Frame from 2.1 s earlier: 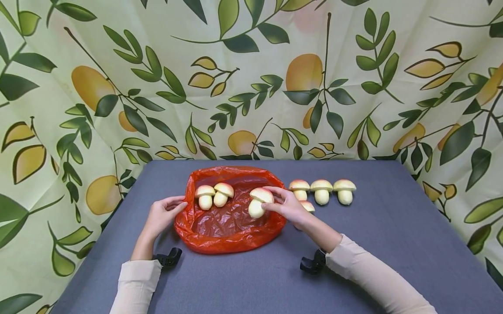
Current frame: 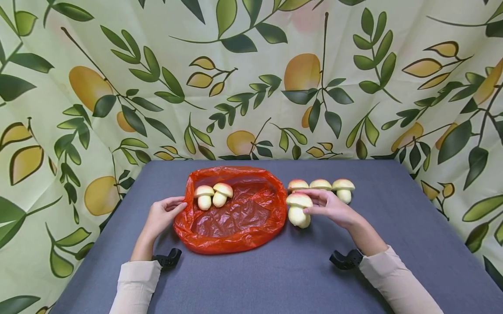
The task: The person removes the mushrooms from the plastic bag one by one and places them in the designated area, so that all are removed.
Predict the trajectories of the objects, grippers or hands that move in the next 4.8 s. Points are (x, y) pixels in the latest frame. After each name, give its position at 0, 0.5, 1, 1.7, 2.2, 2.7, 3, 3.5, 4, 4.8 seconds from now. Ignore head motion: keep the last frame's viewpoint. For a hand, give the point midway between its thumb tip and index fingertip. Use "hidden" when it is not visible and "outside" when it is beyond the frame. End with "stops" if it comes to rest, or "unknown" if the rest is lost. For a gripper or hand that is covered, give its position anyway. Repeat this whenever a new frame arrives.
cream mushroom with reddish cap: (298, 207) (309, 209) (318, 210) (326, 211) stops
right hand: (303, 203) (313, 206) (324, 206) (331, 207) (332, 210) (332, 212) (333, 211) (333, 210) stops

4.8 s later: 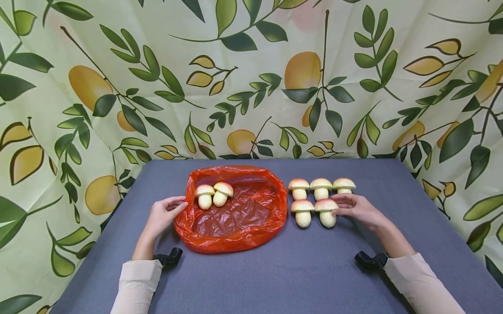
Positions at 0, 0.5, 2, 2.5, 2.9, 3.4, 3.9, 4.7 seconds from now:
right hand: (335, 206) (338, 199) (304, 204) (289, 210) (279, 214) (265, 217) (253, 216) (238, 208)

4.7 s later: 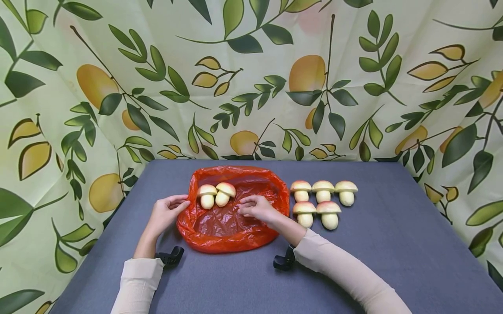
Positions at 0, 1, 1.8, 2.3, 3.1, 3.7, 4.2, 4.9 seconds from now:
cream mushroom with reddish cap: (225, 194) (225, 194) (222, 198) (222, 198) (223, 200) (224, 200) (224, 199) (225, 207)
right hand: (241, 208) (233, 197) (231, 202) (228, 197) (227, 199) (228, 199) (228, 198) (230, 204)

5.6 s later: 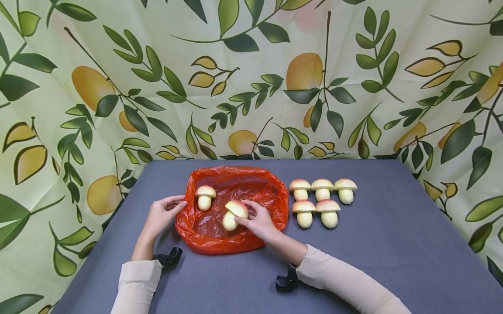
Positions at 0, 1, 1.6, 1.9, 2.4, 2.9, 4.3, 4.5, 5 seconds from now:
cream mushroom with reddish cap: (234, 214) (254, 205) (270, 200) (277, 200) (288, 200) (302, 197) (332, 196) (337, 197) (344, 198)
right hand: (239, 211) (260, 202) (276, 197) (282, 195) (294, 195) (309, 193) (340, 193) (344, 192) (352, 194)

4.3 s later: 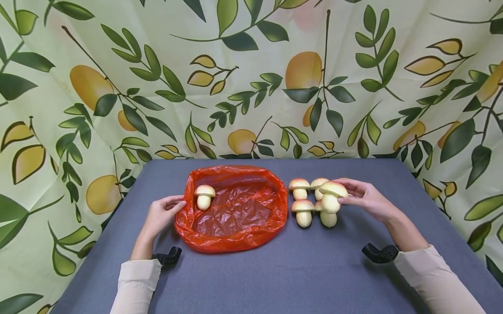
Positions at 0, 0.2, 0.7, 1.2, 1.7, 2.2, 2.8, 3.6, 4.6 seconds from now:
cream mushroom with reddish cap: (332, 195) (336, 196) (343, 197) (349, 201) (355, 206) (354, 214) stops
right hand: (339, 192) (343, 192) (351, 193) (356, 197) (361, 203) (360, 210) (360, 208) (364, 206) (352, 199)

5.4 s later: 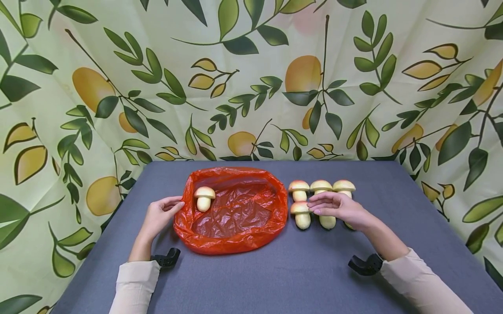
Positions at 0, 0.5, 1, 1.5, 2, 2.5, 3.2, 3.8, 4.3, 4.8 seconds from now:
right hand: (316, 208) (293, 213) (270, 219) (253, 218) (237, 218) (222, 218) (212, 206) (212, 198) (209, 194) (204, 202)

